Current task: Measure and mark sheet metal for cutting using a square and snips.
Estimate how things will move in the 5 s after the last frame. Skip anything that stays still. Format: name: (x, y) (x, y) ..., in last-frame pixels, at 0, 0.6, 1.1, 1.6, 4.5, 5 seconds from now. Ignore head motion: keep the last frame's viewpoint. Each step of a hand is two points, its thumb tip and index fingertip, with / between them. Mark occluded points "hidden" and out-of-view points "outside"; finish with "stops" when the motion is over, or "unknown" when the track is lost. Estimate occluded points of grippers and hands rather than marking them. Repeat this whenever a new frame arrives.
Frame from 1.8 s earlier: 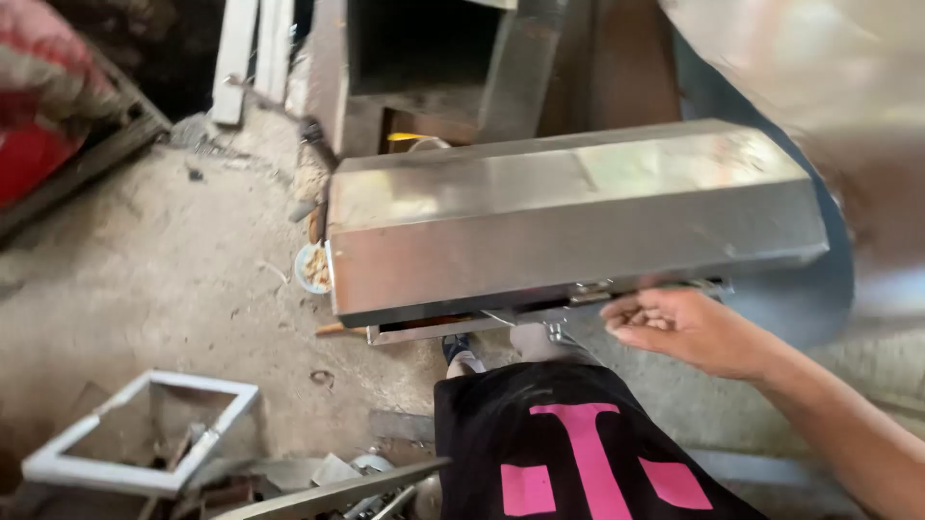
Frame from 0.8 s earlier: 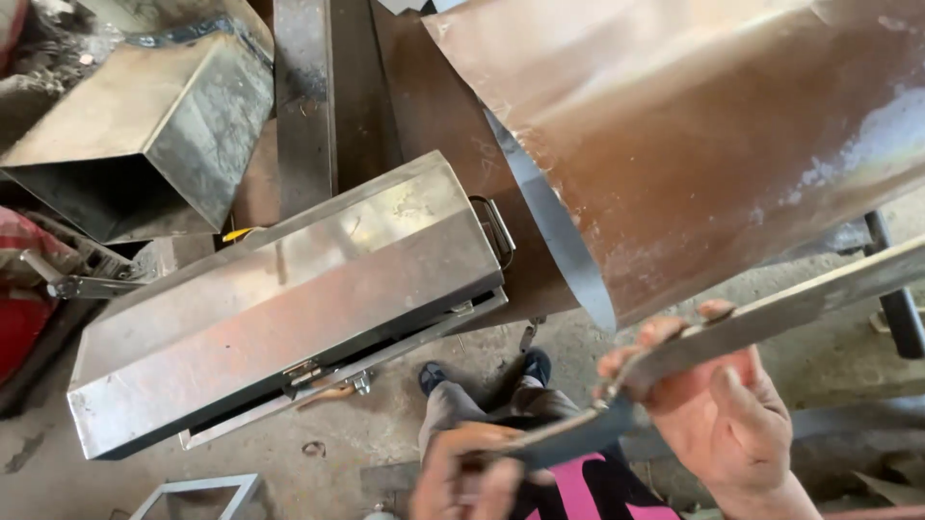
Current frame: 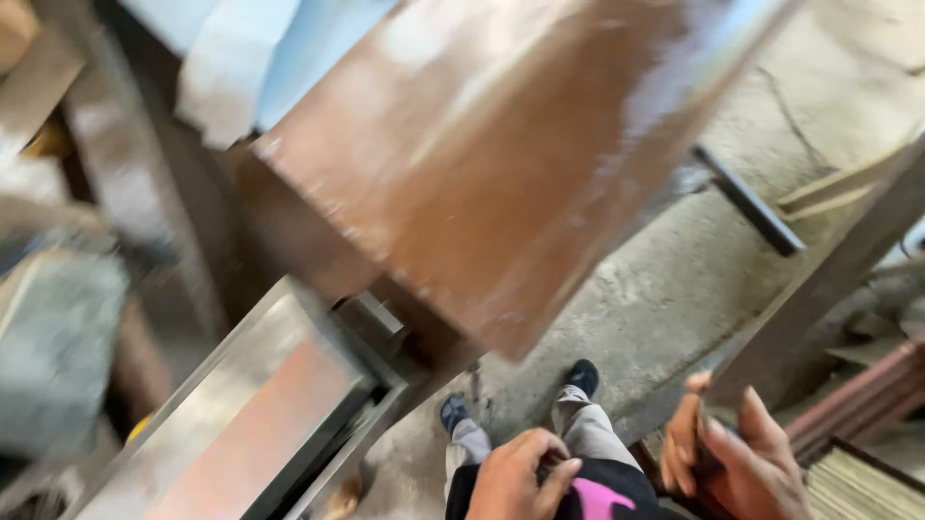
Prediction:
bent flat steel bar with black handle: (802, 311) outside (823, 164) (722, 101) hidden outside
left hand: (572, 468)/(561, 464) (742, 332)/(725, 319) (819, 275)/(796, 276) (694, 379)/(671, 380) outside outside
right hand: (707, 423)/(690, 376) outside unknown

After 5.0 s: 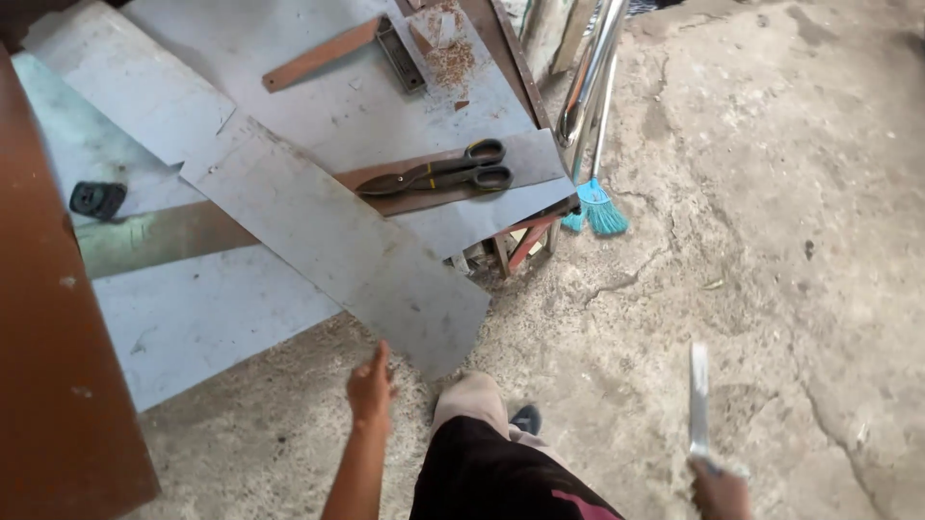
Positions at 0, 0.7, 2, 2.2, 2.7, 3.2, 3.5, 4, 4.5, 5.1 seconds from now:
bent flat steel bar with black handle: (699, 419) (668, 214) (609, 34) (571, 40) (443, 144) (431, 166) stops
long notched sheet metal strip: (260, 181) (253, 182) (282, 215) (298, 211) (288, 180) (263, 164) stops
left hand: (379, 344)/(386, 372) (341, 298)/(342, 304) (385, 313)/(400, 343) (397, 302)/(419, 323) (400, 259)/(425, 277) (421, 210)/(404, 232) (430, 69)/(392, 87) (439, 71)/(402, 90) stops
right hand: (695, 460)/(693, 473) (684, 250)/(687, 263) (648, 69)/(657, 72) (622, 72)/(628, 72) (502, 139)/(505, 138) outside outside outside outside outside

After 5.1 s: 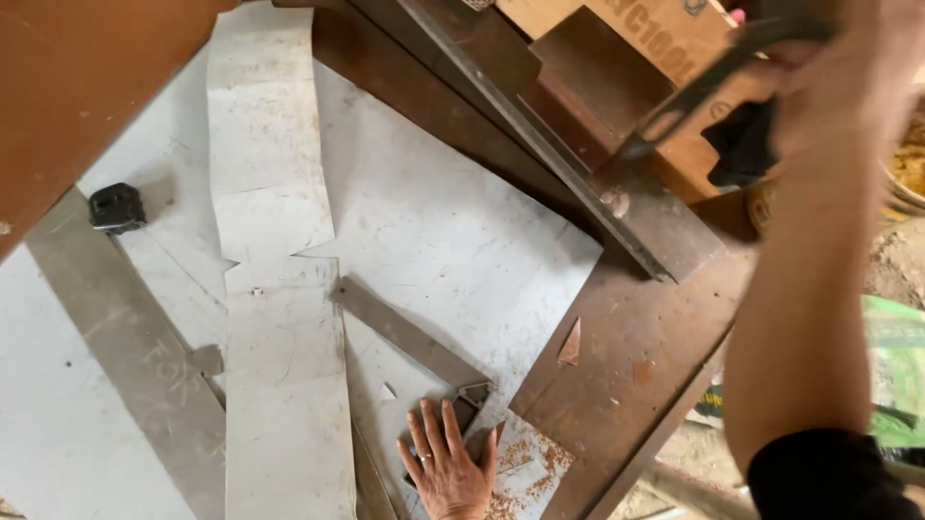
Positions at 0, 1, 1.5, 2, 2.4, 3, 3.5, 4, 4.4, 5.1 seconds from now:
dark paintbrush: (752, 51) (718, 238) stops
short rusty steel channel block: (590, 84) (590, 84) (590, 137) (652, 342) (798, 323) (778, 264) stops
long rusty steel channel bar: (571, 152) (571, 152) (571, 152) (571, 152) (571, 152) (571, 152) (577, 152) (562, 178) (554, 198) (475, 330)
left hand: (498, 434)/(443, 405) (493, 435)/(441, 406) (494, 435)/(441, 405) (491, 434)/(439, 403) (490, 434)/(439, 402) (494, 437)/(443, 404) (500, 432)/(445, 399) (497, 428)/(452, 399) (495, 420)/(450, 394) (458, 422)/(436, 402)
right hand: outside (630, 164)/(671, 145) (640, 148)/(625, 158) (747, 370)/(731, 364) (873, 379)/(847, 359) (688, 305)/(704, 298) (710, 221)/(697, 228) (685, 238)/(680, 250) (663, 261)/(656, 270) (606, 491)/(590, 475)

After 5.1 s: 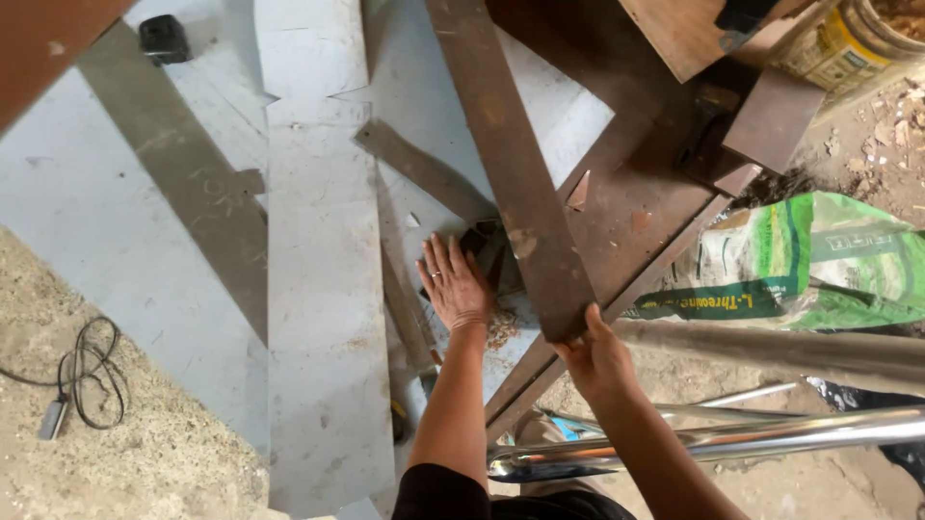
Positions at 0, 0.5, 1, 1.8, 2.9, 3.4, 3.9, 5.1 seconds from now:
bent flat steel bar with black handle: (408, 325) (408, 325) (429, 329) hidden (605, 319) (671, 288) (593, 259) (623, 258)
long notched sheet metal strip: (321, 173) (339, 206) (331, 210) (327, 189) (443, 142) (463, 133) (447, 137) (505, 129)
left hand: (469, 255)/(451, 237) (305, 373)/(259, 386) (273, 395)/(272, 390) (210, 329)/(208, 356) (490, 301)/(471, 280) (514, 283)/(504, 264) (479, 322)/(479, 344) (503, 301)/(489, 323)
right hand: (596, 306)/(582, 306) (472, 371)/(476, 374) (450, 418)/(460, 425) (518, 423)/(531, 418) (623, 418)/(633, 441) (670, 385)/(665, 404) (593, 356)/(613, 351) (594, 343)/(610, 351)

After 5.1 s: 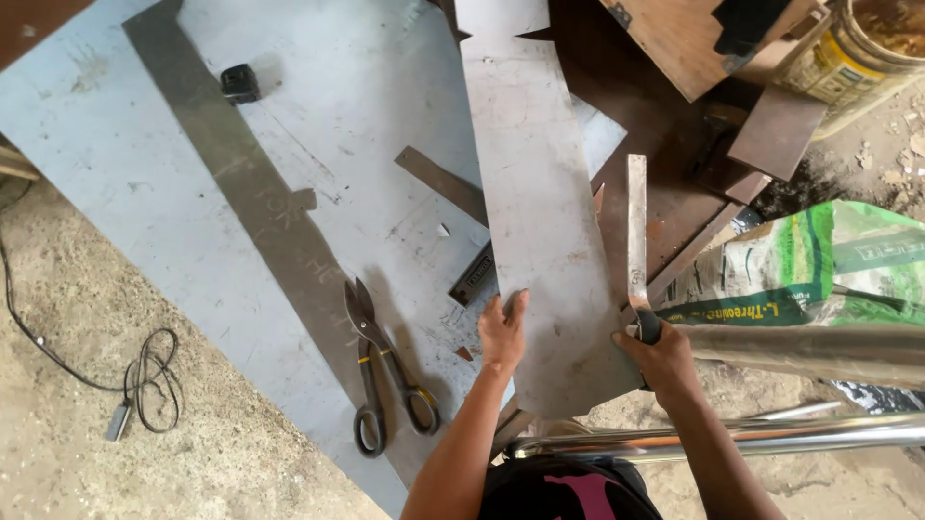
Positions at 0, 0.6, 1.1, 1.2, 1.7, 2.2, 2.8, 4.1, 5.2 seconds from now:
bent flat steel bar with black handle: (637, 253) (611, 252) (631, 248) (631, 265) (628, 239) (615, 223) (670, 233) (642, 275) (585, 244)
long notched sheet metal strip: (528, 144) (484, 143) (483, 145) (479, 155) (487, 135) (496, 138) (501, 165) (500, 181) (499, 187)
left hand: (528, 295)/(515, 316) (498, 309)/(493, 336) (520, 309)/(516, 330) (517, 321)/(514, 349) (510, 285)/(500, 307) (535, 272)/(509, 274) (529, 266)/(506, 272) (525, 273)/(500, 277) (562, 358)/(540, 356)
right hand: (614, 334)/(629, 342) (589, 341)/(610, 348) (614, 334)/(635, 344) (612, 348)/(635, 357) (600, 317)/(621, 328) (598, 295)/(621, 306) (659, 336)/(671, 368) (642, 374)/(658, 397) (597, 321)/(610, 340)

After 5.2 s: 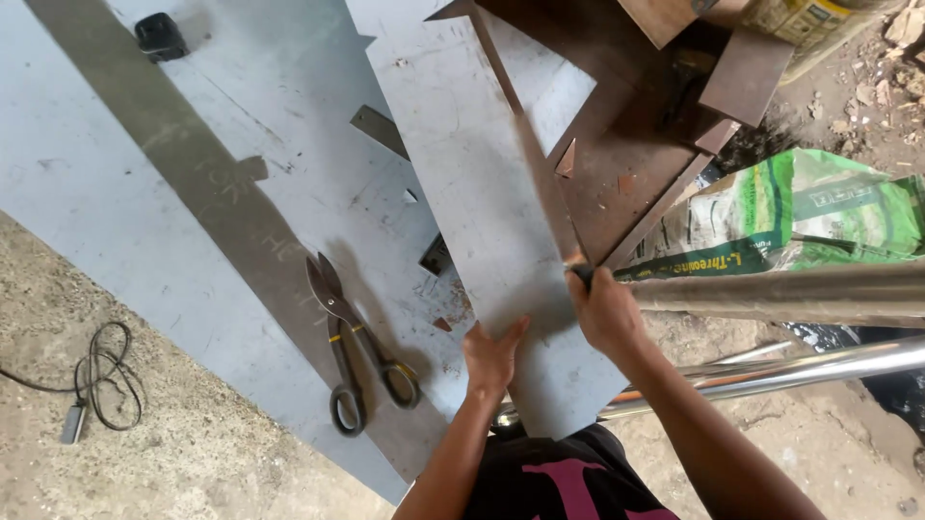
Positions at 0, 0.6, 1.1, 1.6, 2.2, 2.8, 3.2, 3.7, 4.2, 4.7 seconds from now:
bent flat steel bar with black handle: (554, 202) (571, 192) (556, 151) (556, 151) (556, 151) (556, 151) (556, 151) (556, 151) (556, 151) hidden
long notched sheet metal strip: (462, 144) (314, 183) (219, 264) (270, 309) (262, 344) (346, 290) (365, 275) (354, 274) (366, 263) (364, 266)
left hand: (536, 318)/(514, 319) (280, 403)/(282, 407) outside outside (58, 449)/(115, 401) (386, 352)/(412, 374) (413, 302)/(411, 293) (477, 288)/(445, 245) (438, 279)/(438, 238) (480, 315)/(445, 244)
right hand: (569, 279)/(583, 297) (590, 239)/(606, 257) (346, 212)/(294, 138) (368, 233)/(362, 220) (297, 239)/(330, 222) (454, 148)/(472, 150) (514, 169)/(523, 145) (608, 187)/(651, 186) (684, 138)/(700, 140) (636, 123)/(633, 104)

